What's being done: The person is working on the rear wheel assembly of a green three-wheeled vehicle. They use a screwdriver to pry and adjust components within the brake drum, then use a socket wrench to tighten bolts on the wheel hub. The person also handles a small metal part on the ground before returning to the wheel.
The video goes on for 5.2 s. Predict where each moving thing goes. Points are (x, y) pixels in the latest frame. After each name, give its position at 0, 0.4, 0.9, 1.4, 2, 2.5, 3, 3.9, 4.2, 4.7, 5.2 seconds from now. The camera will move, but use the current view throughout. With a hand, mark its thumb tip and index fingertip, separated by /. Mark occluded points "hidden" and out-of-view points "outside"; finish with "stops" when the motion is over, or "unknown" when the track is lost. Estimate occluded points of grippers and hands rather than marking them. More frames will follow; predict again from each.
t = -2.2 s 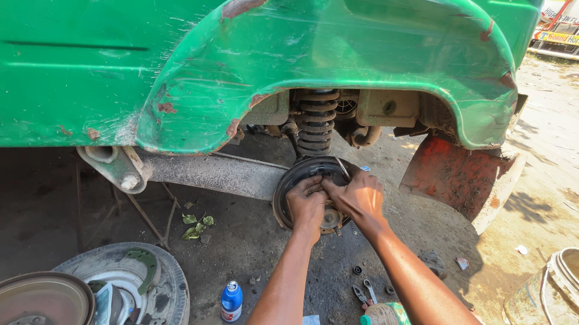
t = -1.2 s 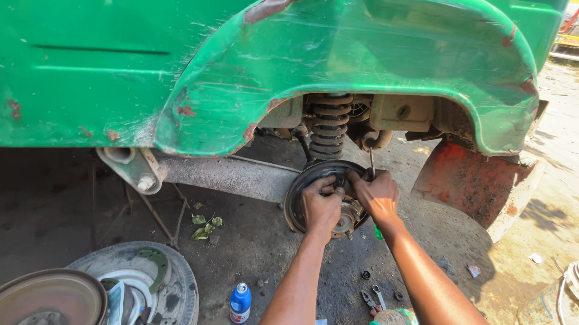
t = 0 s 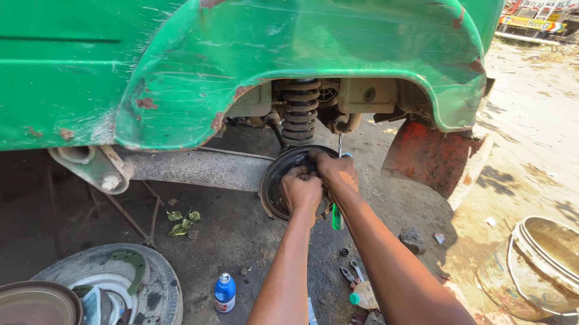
green-handled screwdriver: (337, 182) (344, 187) (350, 186) (363, 191) hidden hidden outside (260, 170) stops
left hand: (315, 173)/(310, 169) (316, 175)/(309, 170) (318, 175)/(310, 161) (324, 175)/(317, 160) (324, 177)/(320, 160) (322, 178)/(318, 160) (325, 176)/(320, 160) (334, 184)/(320, 161) stops
right hand: (315, 155)/(334, 170) (318, 158)/(325, 168) (321, 157)/(325, 168) (351, 186)/(347, 180) (463, 317)/(456, 309) unknown

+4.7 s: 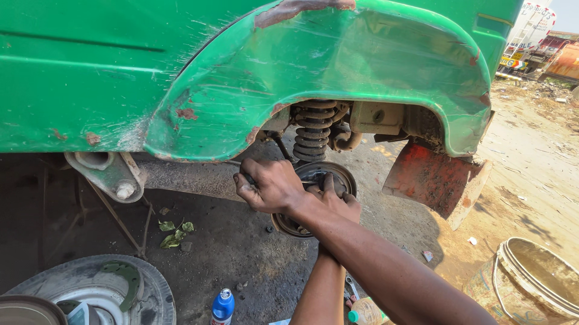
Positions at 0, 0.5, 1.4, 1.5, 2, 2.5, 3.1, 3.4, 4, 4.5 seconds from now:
green-handled screwdriver: (280, 182) (278, 184) (283, 188) (273, 191) (269, 194) (283, 191) (278, 191) (280, 186) (277, 183) (350, 155)
left hand: (348, 199)/(326, 176) (347, 198)/(328, 178) (349, 201)/(331, 180) (348, 197)/(333, 178) (348, 198)/(333, 180) (346, 196)/(328, 176) (348, 195)/(334, 182) (345, 193)/(330, 179) (348, 214)/(339, 194) (329, 195)/(322, 175)
right hand: (240, 181)/(248, 175) (239, 188)/(246, 186) (236, 198)/(243, 199) (225, 210)/(239, 213) (218, 214)/(234, 212) (234, 201)/(247, 204) (230, 211)/(238, 212) (228, 202)/(237, 201) (237, 186)/(246, 187) (371, 112)/(365, 134)

